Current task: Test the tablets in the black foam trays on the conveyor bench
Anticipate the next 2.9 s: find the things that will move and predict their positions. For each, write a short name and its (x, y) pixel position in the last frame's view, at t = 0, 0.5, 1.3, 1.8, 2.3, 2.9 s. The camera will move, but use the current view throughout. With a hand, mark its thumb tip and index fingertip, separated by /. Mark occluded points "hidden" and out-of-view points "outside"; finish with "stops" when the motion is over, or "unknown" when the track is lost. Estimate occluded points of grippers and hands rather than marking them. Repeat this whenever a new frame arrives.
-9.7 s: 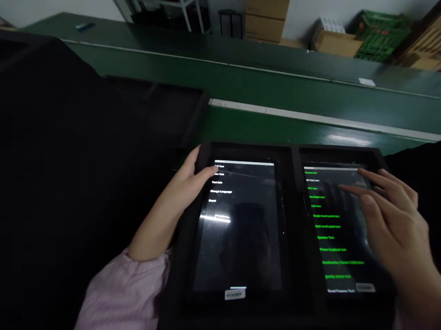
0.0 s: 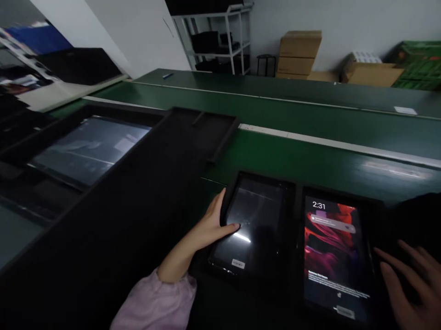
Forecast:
left hand: (237, 222)/(225, 187) (234, 202)/(226, 184) (284, 195)/(282, 173) (257, 177)/(252, 161) (229, 221)/(221, 197) (228, 196)/(226, 187)
right hand: (378, 265)/(371, 253) (370, 269)/(359, 255) (372, 262)/(361, 250) (373, 260)/(362, 251) (372, 263)/(360, 253) (370, 271)/(353, 263)

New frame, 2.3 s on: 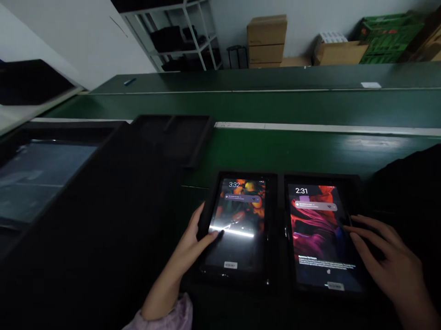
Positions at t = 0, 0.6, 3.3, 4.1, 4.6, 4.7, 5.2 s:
left hand: (215, 225)/(205, 202) (209, 200)/(209, 190) (226, 262)/(204, 216) (219, 251)/(205, 212) stops
right hand: (353, 235)/(343, 228) (352, 243)/(338, 239) (354, 283)/(337, 269) (339, 284)/(326, 280) (341, 281)/(328, 277) (342, 281)/(328, 276) (338, 287)/(324, 282)

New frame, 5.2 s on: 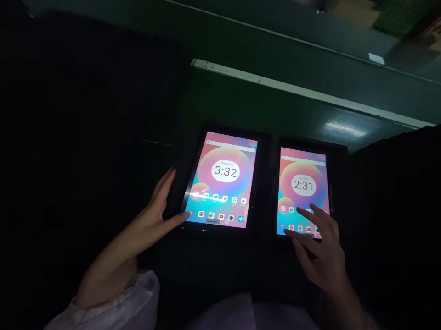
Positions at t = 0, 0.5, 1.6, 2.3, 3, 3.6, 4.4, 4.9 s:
left hand: (192, 206)/(176, 167) (192, 205)/(177, 167) (142, 165)/(128, 184) (147, 166)/(134, 179) (173, 159)/(178, 154) (182, 164)/(177, 151) (199, 180)/(185, 155) (205, 184)/(202, 167)
right hand: (297, 234)/(287, 231) (296, 233)/(287, 230) (329, 191)/(322, 182) (327, 192)/(316, 186) (301, 201)/(290, 196) (329, 192)/(318, 185) (315, 196)/(303, 186) (257, 192)/(250, 181)

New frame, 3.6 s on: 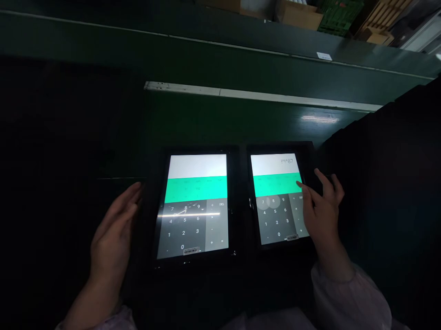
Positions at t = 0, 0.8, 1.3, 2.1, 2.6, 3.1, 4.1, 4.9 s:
left hand: (143, 199)/(140, 183) (171, 208)/(152, 185) (176, 213)/(174, 193) (188, 208)/(176, 188) (186, 208)/(175, 188) (179, 211)/(175, 188) (176, 185)/(166, 169) (168, 188)/(164, 172)
right hand: (302, 190)/(293, 184) (288, 199)/(276, 190) (235, 206)/(227, 196) (215, 224)/(204, 216) (232, 207)/(228, 196) (228, 208)/(222, 197) (287, 199)/(276, 188) (281, 202)/(269, 196)

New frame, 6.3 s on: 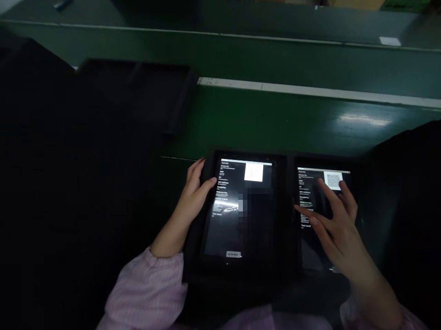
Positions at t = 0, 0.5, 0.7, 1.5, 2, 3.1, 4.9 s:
left hand: (214, 176)/(209, 158) (214, 178)/(209, 159) (215, 178)/(208, 159) (223, 182)/(209, 158) (219, 170)/(210, 152) (216, 180)/(205, 158) unknown
right hand: (310, 219)/(294, 207) (314, 216)/(299, 205) (317, 213)/(302, 205) (352, 208)/(328, 198) (341, 196)/(325, 187) (331, 200)/(316, 198) unknown

